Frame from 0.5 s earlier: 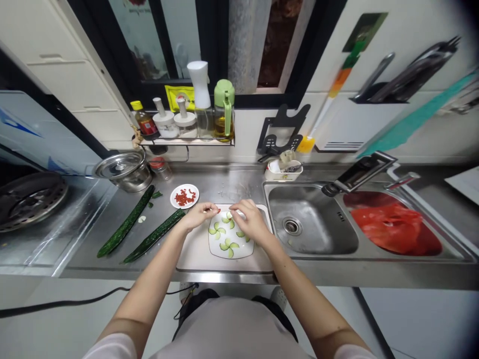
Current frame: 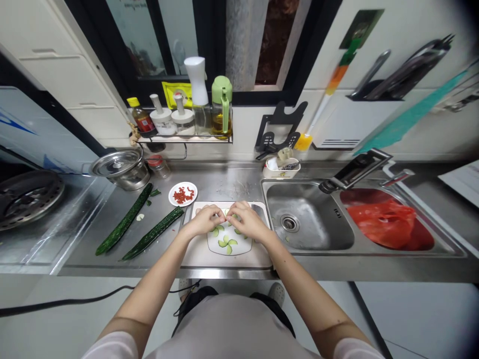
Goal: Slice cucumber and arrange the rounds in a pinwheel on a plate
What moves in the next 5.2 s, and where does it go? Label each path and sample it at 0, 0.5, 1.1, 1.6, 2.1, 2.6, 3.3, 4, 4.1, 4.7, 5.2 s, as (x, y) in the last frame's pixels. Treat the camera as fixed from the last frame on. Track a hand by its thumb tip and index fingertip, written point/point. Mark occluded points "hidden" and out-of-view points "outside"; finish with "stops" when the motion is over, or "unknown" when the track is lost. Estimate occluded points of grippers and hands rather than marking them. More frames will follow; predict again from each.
small red chili piece: (225, 216) (228, 218) hidden hidden hidden hidden hidden (243, 228) stops
left hand: (225, 218)/(223, 221) (224, 219)/(227, 221) (227, 220)/(229, 218) (239, 227)/(239, 227) (241, 228)/(240, 230) (241, 228)/(241, 229) (235, 225)/(236, 224) (176, 201)/(175, 200) (174, 200)/(173, 199) (176, 201)/(177, 202) (181, 194)/(180, 196)
right hand: (228, 217)/(227, 220) (232, 220)/(231, 223) (244, 225)/(243, 227) (244, 228)/(244, 229) (245, 228)/(244, 229) (244, 228)/(244, 229) (247, 225)/(246, 226) (255, 226)/(252, 226) (255, 227)/(252, 227) (258, 229)/(255, 230) (257, 230)/(255, 231)

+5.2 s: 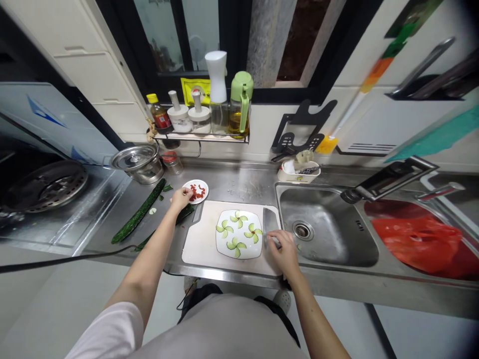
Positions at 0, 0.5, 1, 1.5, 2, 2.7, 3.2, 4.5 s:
small red chili piece: (192, 191) (220, 211) (235, 232) (227, 233) (233, 247) hidden hidden (236, 247)
left hand: (192, 193)/(191, 194) (220, 210)/(219, 211) (233, 232)/(233, 233) (226, 233)/(226, 231) (230, 245)/(230, 245) (233, 245)/(232, 246) (233, 245)/(232, 247) (190, 202)/(190, 200)
right hand: (269, 237)/(266, 237) (249, 224)/(245, 225) (237, 234)/(235, 233) (242, 240)/(240, 241) (237, 246)/(238, 248) (237, 246)/(238, 248) (237, 245)/(238, 247) (257, 237)/(254, 239)

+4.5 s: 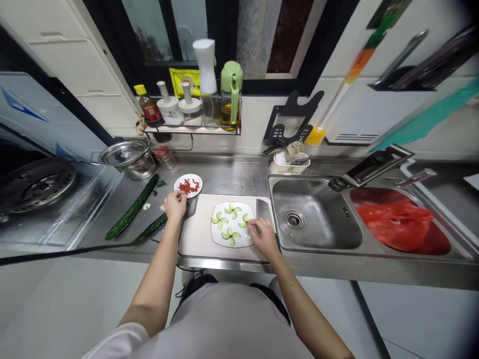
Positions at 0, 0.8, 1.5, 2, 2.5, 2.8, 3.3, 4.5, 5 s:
small red chili piece: hidden hidden hidden hidden (196, 188) (208, 196) (219, 209) (218, 217) (218, 218)
left hand: (185, 195)/(184, 194) (188, 191)/(187, 191) (187, 190)/(186, 191) (187, 190)/(186, 191) (197, 187)/(196, 188) (209, 196)/(207, 196) (218, 210)/(217, 210) (215, 219)/(216, 217) (216, 219)/(216, 217)
right hand: (250, 225)/(248, 227) (252, 226)/(249, 227) (252, 227)/(250, 230) (252, 228)/(250, 231) (251, 227)/(249, 229) (240, 214)/(237, 218) (222, 209)/(221, 211) (220, 218)/(221, 220) (220, 218)/(220, 219)

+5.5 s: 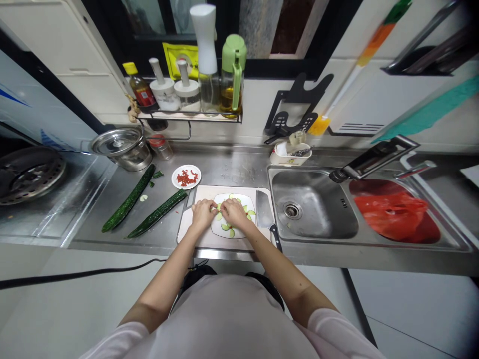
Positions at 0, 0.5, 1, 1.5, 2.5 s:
left hand: (216, 210)/(216, 208) (216, 210)/(216, 208) (217, 210)/(216, 208) (205, 212)/(204, 208) (216, 228)/(213, 222)
right hand: (222, 209)/(222, 210) (221, 209)/(221, 211) (222, 208)/(222, 211) (252, 203)/(249, 201) (250, 231)/(254, 226)

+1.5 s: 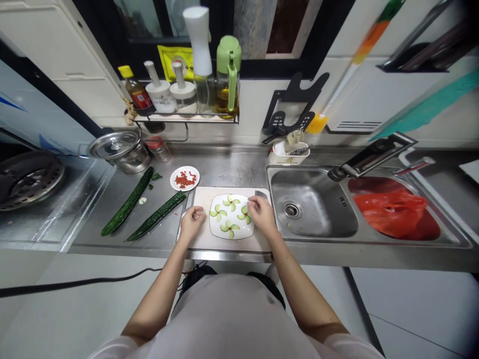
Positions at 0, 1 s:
left hand: (204, 214)/(202, 209) (215, 230)/(212, 224)
right hand: (250, 204)/(247, 202) (249, 232)/(253, 226)

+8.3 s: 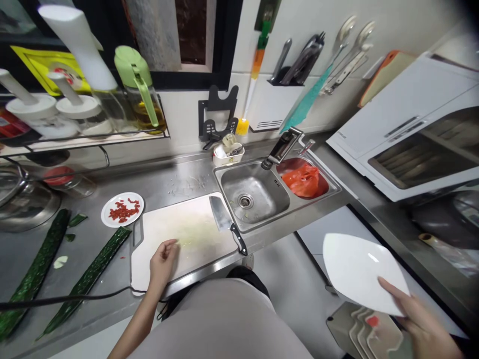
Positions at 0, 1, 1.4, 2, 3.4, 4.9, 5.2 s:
empty white square plate: hidden (257, 198) (232, 190) (190, 185) (184, 183) stops
left hand: (177, 245)/(174, 242) (179, 249)/(177, 246) (197, 220)/(194, 218) (179, 200)/(175, 201) (173, 199)/(168, 196) (114, 249)/(110, 235) (120, 248)/(117, 234)

